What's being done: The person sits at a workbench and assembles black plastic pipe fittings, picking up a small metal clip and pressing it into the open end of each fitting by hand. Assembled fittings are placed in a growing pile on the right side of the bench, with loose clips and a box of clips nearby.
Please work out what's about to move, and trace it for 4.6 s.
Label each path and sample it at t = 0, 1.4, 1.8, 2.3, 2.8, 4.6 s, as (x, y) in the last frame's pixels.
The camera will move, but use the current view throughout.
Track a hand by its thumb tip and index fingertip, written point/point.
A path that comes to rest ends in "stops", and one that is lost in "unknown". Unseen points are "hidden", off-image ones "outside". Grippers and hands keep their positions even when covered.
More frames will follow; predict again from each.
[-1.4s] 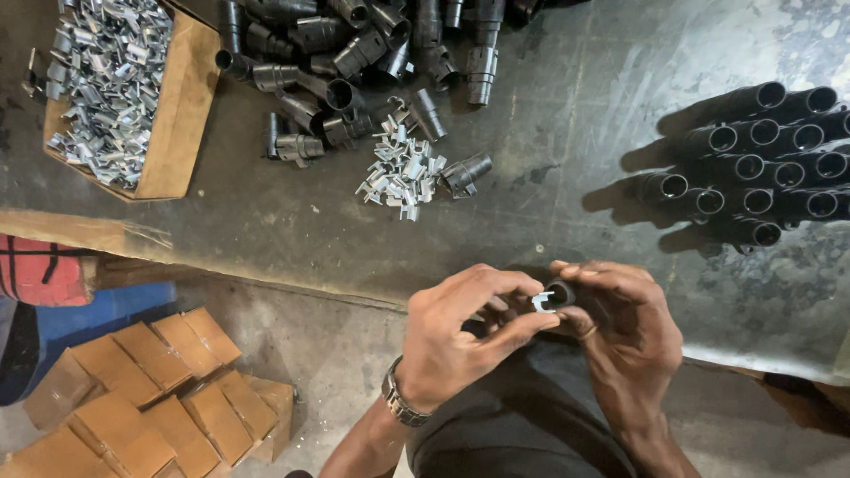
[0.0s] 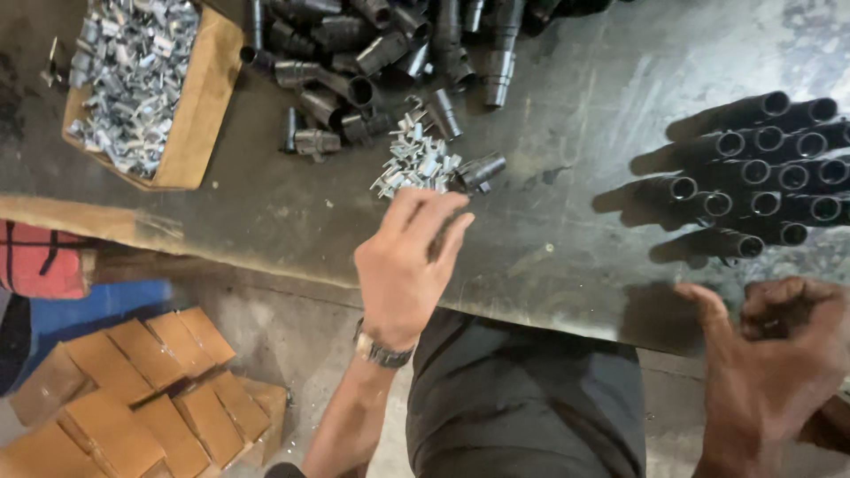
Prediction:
black plastic pipe fitting: (479, 170) (507, 241) (517, 265) (529, 274) (539, 275) (746, 200)
small metal clip: hidden (478, 275) (498, 270) (517, 281) hidden hidden
bunch of black plastic pipe fittings: (529, 23) (529, 23) (529, 23) (529, 23) (529, 23) (523, 41)
left hand: (468, 218)/(459, 200) (486, 288)/(479, 259) (499, 284)/(492, 257) (519, 292)/(516, 268) (535, 304)/(530, 235) (442, 244)/(440, 233)
right hand: (681, 286)/(752, 287) (503, 271)/(518, 224) (515, 280)/(521, 242) (531, 288)/(533, 254) (542, 292)/(552, 257) (489, 54)/outside

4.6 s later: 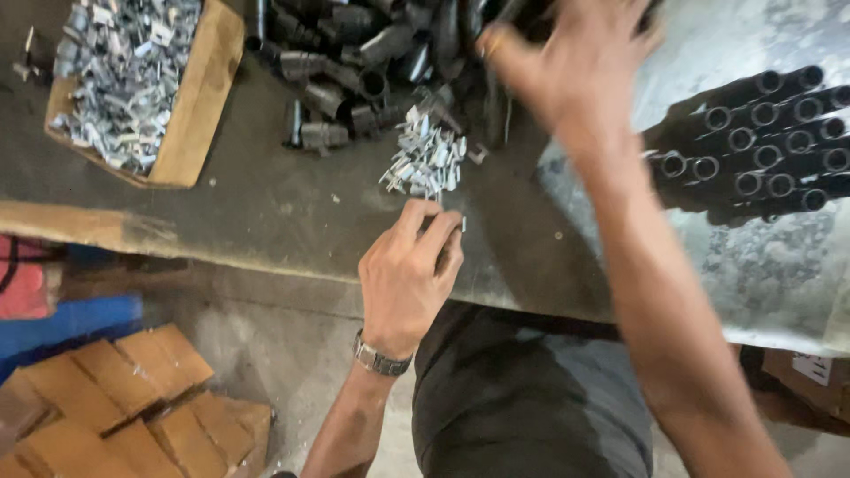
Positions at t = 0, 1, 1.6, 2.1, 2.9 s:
black plastic pipe fitting: hidden (568, 172) (579, 279) (590, 289) (714, 252)
small metal clip: (461, 224) (460, 243) (545, 289) (581, 287) hidden
bunch of black plastic pipe fittings: (531, 33) (501, 132) stops
left hand: (457, 233)/(456, 221) (466, 242)/(458, 236) (548, 304)/(539, 274) (583, 301)/(583, 268) (605, 283)/(605, 242)
right hand: (497, 46)/outside (557, 193)/(573, 154) (581, 297)/(598, 276) (587, 306)/(612, 285) (670, 245)/(732, 243)

